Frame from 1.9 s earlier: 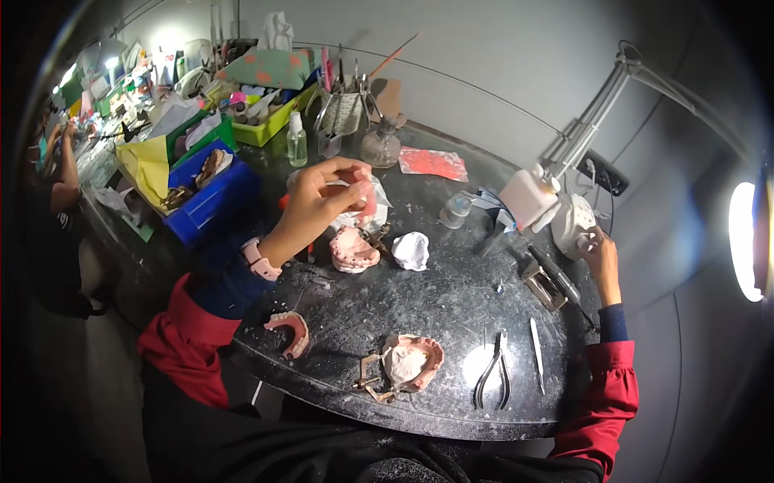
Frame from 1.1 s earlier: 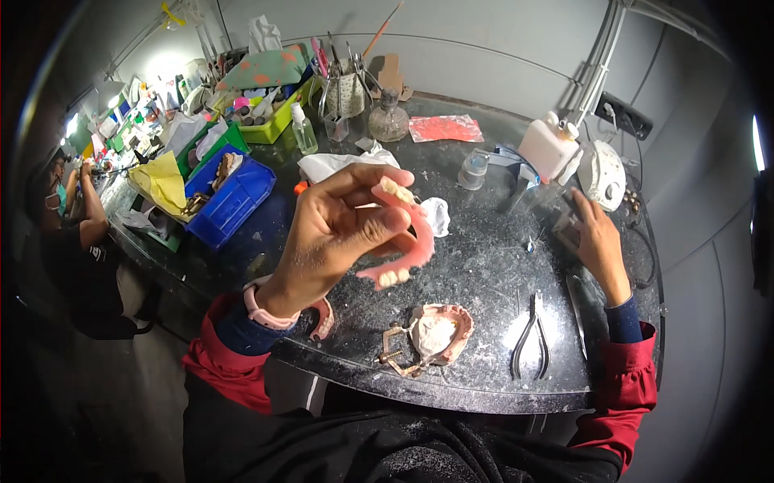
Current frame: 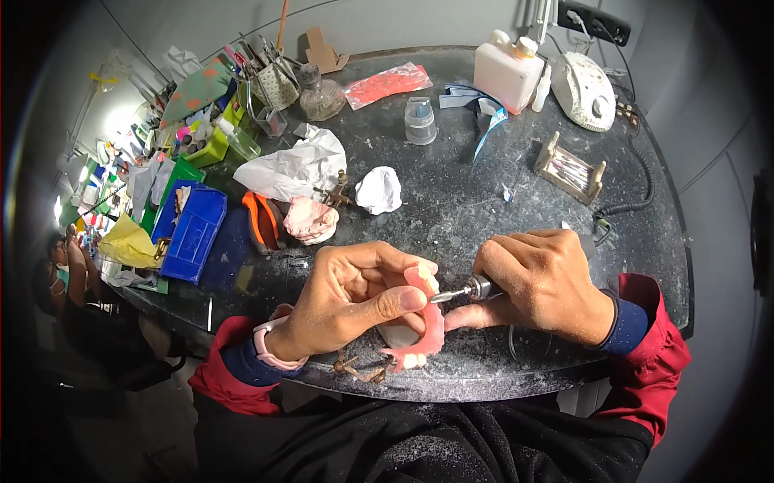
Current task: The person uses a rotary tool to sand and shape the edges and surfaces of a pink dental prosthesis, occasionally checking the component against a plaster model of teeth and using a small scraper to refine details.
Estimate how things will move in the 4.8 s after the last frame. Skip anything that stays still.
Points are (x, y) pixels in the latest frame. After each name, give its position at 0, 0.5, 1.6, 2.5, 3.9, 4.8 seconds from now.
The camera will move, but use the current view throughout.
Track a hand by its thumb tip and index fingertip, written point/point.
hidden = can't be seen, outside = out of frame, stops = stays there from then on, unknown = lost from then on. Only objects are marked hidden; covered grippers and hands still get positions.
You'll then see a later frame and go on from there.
pink partial denture with a few teeth: (431, 326) (428, 332) (427, 321) (425, 315) (417, 324) (387, 356)
corded rotary handpiece: (514, 275) (511, 287) (600, 206) (580, 190) (505, 291) (511, 282)
left hand: (418, 298)/(424, 274) (419, 305)/(424, 279) (420, 296)/(432, 267) (410, 290)/(424, 249) (424, 329)/(418, 290) (399, 331)/(418, 310)
right hand: (452, 322)/(504, 278) (452, 328)/(504, 288) (581, 264)/(594, 180) (516, 227)/(557, 171) (429, 333)/(493, 297) (440, 340)/(497, 290)

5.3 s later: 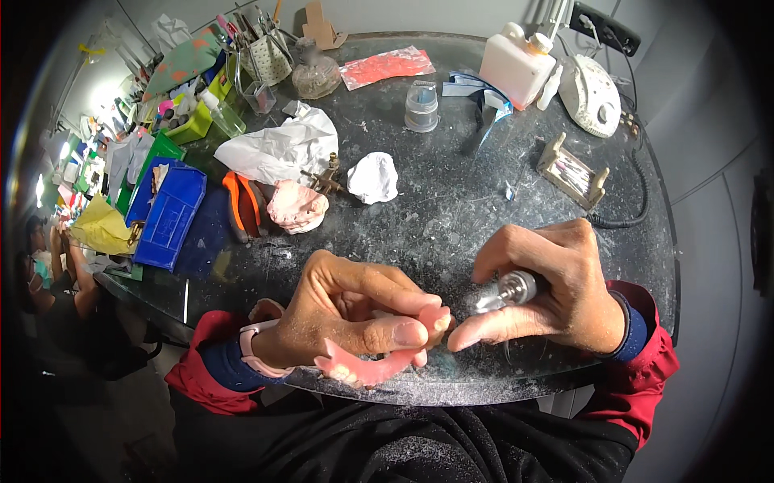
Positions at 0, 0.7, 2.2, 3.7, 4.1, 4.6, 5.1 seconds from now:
pink partial denture with a few teeth: (389, 362) (422, 275) (411, 328) (442, 309) (453, 317) (461, 331) (469, 331)
corded rotary handpiece: (530, 281) (559, 307) (508, 301) (518, 305) (517, 310) (518, 302) (514, 289)
left hand: (406, 337)/(429, 306) (411, 334)/(418, 258) (411, 351)/(396, 293) (418, 332)/(405, 288) (422, 337)/(421, 287) (419, 333)/(452, 263) (420, 341)/(462, 256)
right hand: (457, 337)/(493, 279) (480, 305)/(491, 299) (444, 350)/(485, 301) (455, 341)/(498, 296) (452, 343)/(499, 296) (449, 340)/(496, 295) (465, 331)/(493, 288)

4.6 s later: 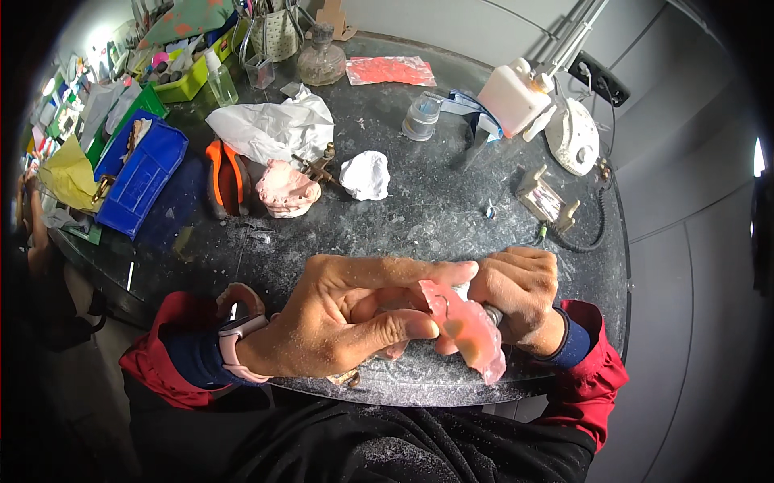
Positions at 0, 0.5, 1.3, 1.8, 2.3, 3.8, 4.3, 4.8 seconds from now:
pink partial denture with a few teeth: (464, 328) (464, 330) (450, 287) (445, 260) (441, 277) (434, 296) (436, 295) (420, 259)
corded rotary handpiece: (502, 308) (499, 297) (514, 299) (551, 295) (543, 299) (483, 295) (487, 292) (532, 281)
left hand: (423, 329)/(461, 265) (414, 338)/(465, 261) (428, 326)/(458, 254) (427, 322)/(459, 241) (425, 355)/(454, 254) (429, 352)/(425, 305) (426, 355)/(425, 310) (414, 326)/(438, 232)
right hand: (434, 340)/(482, 301) (450, 332)/(480, 294) (455, 355)/(499, 286) (479, 264)/(507, 223) (470, 270)/(496, 235) (420, 328)/(443, 285) (419, 330)/(438, 282) (455, 279)/(479, 237)

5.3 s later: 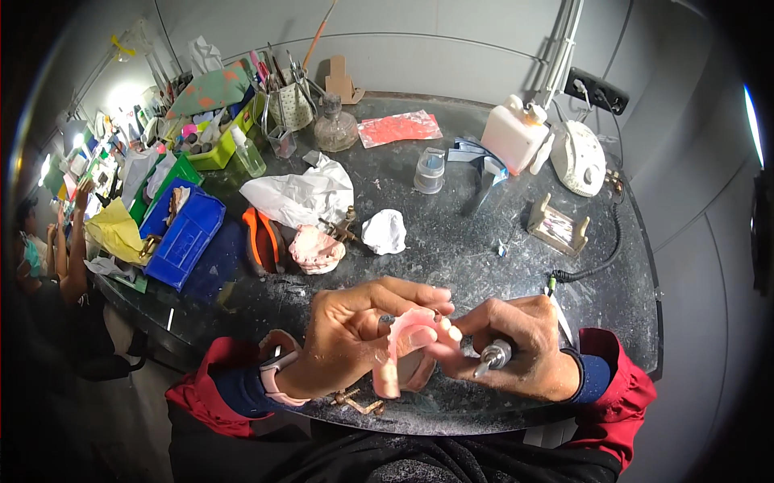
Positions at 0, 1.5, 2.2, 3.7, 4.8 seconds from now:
pink partial denture with a few teeth: (406, 331) (423, 342) (423, 346) (420, 331) (424, 306)
corded rotary handpiece: (505, 344) (497, 307) (496, 305) (495, 310) (510, 330)
left hand: (420, 340)/(424, 319) (429, 337)/(436, 336) (422, 337)/(436, 330) (428, 335)/(436, 331) (417, 315)/(430, 296)
right hand: (447, 369)/(461, 334) (444, 345)/(497, 314) (445, 342)/(492, 309) (449, 350)/(493, 307) (464, 357)/(452, 294)

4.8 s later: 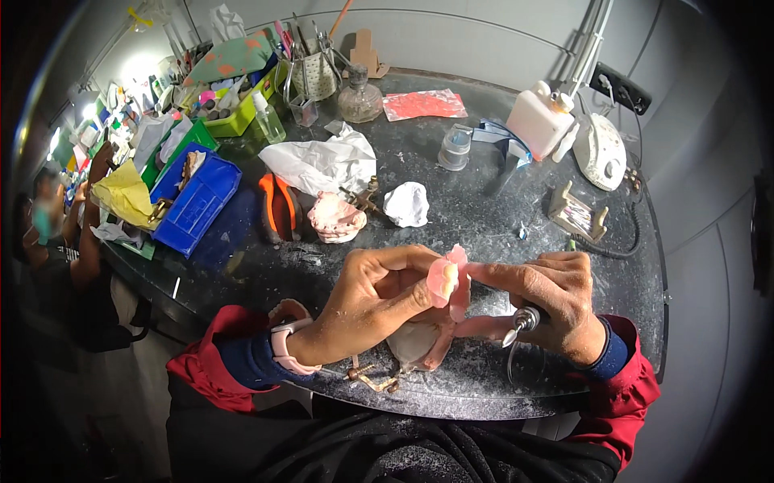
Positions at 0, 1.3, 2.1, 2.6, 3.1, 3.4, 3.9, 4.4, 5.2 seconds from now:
pink partial denture with a few teeth: (450, 281) (468, 272) (470, 266) (478, 281) (466, 261) (468, 284) (474, 289) (472, 284) (474, 291)
corded rotary handpiece: (535, 313) (530, 301) (524, 299) (513, 298) (547, 300) (552, 306) (557, 304) (559, 306) (570, 313)
left hand: (442, 289)/(455, 271) (440, 312)/(437, 275) (442, 309)/(442, 273) (445, 317)/(445, 287) (439, 306)/(435, 267) (447, 327)/(451, 273) (448, 330)/(461, 273) (441, 330)/(455, 260) (443, 334)/(448, 284)
right hand: (484, 339)/(480, 270) (475, 337)/(492, 283) (473, 355)/(494, 276) (462, 354)/(502, 295) (482, 358)/(521, 277) (485, 294)/(512, 240) (488, 288)/(517, 244) (486, 301)/(517, 258) (499, 293)/(525, 260)

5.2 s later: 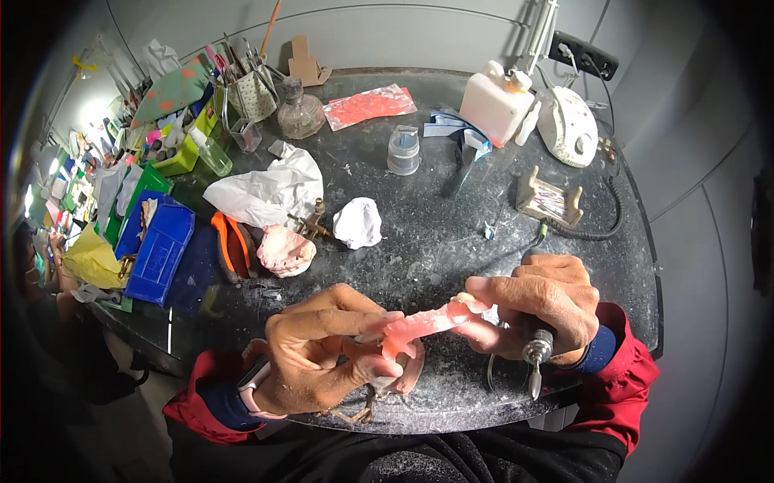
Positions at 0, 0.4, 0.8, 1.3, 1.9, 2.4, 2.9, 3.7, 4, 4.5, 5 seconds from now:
pink partial denture with a few teeth: (426, 325) (430, 327) (429, 335) (426, 333) (425, 339) (419, 357) (370, 342) outside outside outside (402, 459)
corded rotary handpiece: (539, 336) (534, 339) (530, 349) (523, 345) (521, 356) (504, 355) (622, 187) (560, 213) stops
slim metal scraper: hidden hidden hidden hidden hidden hidden (557, 303) (557, 303) (562, 306) (620, 400) (463, 474)
left hand: (397, 374)/(396, 321) (395, 360)/(407, 319) (389, 354)/(398, 318) (397, 386)/(399, 330) (403, 352)/(391, 336) (407, 363)/(407, 346) (364, 358)/(339, 336) outside/(301, 479) outside outside/(389, 473) (427, 476)/(406, 454)
right hand: (459, 318)/(480, 285) (455, 328)/(481, 290) (457, 334)/(482, 299) (453, 321)/(471, 293) (442, 344)/(466, 310) (436, 368)/(463, 318) (624, 183)/(632, 115) (566, 276)/(586, 266) (574, 322)/(583, 322) (599, 401)/(608, 373) outside

